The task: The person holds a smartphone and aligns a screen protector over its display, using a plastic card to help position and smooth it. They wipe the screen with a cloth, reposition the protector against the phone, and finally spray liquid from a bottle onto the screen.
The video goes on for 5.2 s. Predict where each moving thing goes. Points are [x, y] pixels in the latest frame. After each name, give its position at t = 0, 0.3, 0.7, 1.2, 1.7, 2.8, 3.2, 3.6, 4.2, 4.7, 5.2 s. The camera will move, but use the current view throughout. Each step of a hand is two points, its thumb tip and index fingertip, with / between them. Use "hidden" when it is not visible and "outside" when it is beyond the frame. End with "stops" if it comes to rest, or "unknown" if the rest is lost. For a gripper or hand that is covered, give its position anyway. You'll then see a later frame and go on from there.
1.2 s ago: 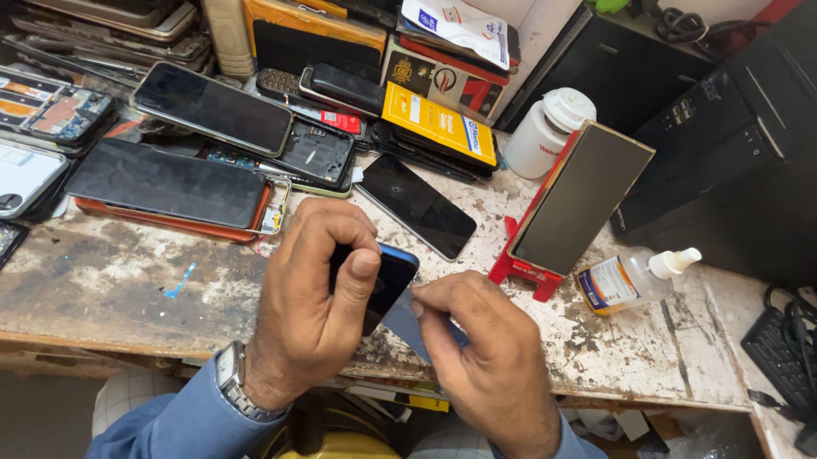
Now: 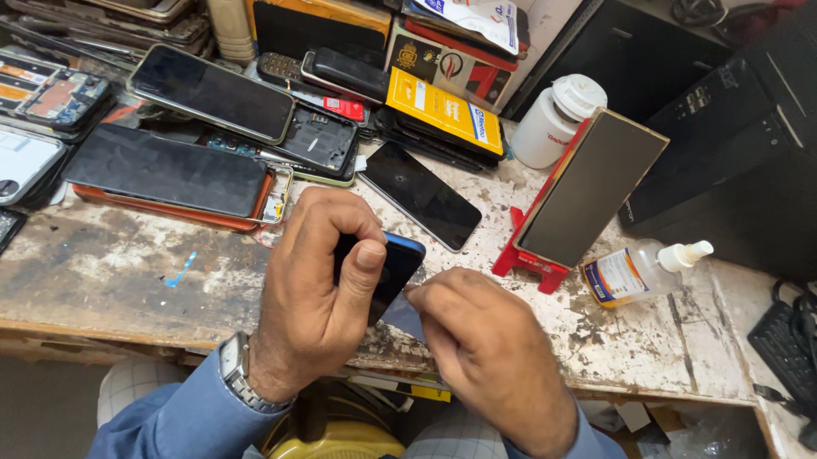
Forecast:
blue-edged black smartphone: [380, 274] [383, 275] [381, 276] [379, 272] [358, 263] [345, 244] [338, 237] [318, 236] [352, 238] [362, 238] [366, 242]
thin light-blue plastic card: [411, 319] [432, 307] [413, 317] [417, 310] [438, 264] [436, 198] [431, 172] [406, 170] [449, 176] stops
clear spray bottle with white nozzle: [637, 274] [637, 274] [637, 274] [637, 274] [637, 274] [637, 274] [637, 274] [631, 270] [622, 290] [456, 286] [454, 289]
left hand: [380, 240]/[369, 235] [379, 239]/[368, 234] [379, 236]/[369, 230] [377, 235]/[366, 230] [398, 237]/[359, 221] [376, 155]/[343, 165] [354, 142]/[327, 157] [334, 140]/[300, 152] [376, 142]/[342, 155] [390, 148]/[355, 158] [398, 149]/[361, 156]
right hand: [422, 320]/[416, 298] [454, 307]/[446, 285] [426, 316]/[417, 296] [433, 309]/[424, 286] [455, 257]/[456, 233] [461, 179]/[435, 153] [552, 189]/[587, 154] [587, 263]/[700, 263] [714, 266]/[705, 203] [480, 217]/[469, 175] [470, 216]/[456, 181]

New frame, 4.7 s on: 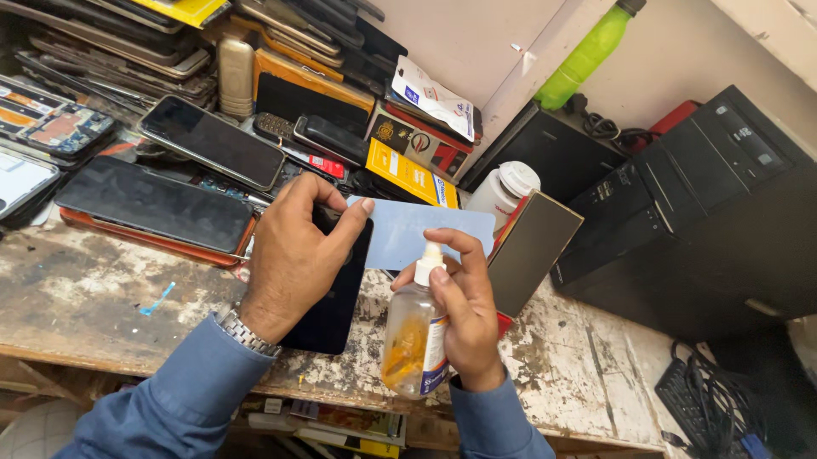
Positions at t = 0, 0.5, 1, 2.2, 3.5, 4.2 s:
thin light-blue plastic card: [416, 235] [417, 235] [421, 233] [409, 220] [399, 223] [413, 219]
clear spray bottle with white nozzle: [417, 329] [415, 331] [421, 338] [417, 285] [407, 283] [438, 284]
left hand: [365, 204]/[332, 210] [372, 206]/[338, 209] [364, 200]/[331, 205] [363, 193]/[331, 199] [369, 196]/[337, 201] [357, 190]/[327, 199]
right hand: [439, 270]/[431, 234] [430, 269]/[420, 238] [450, 323]/[465, 283] [395, 294]/[422, 193] [386, 293]/[408, 194] [422, 295]/[469, 200]

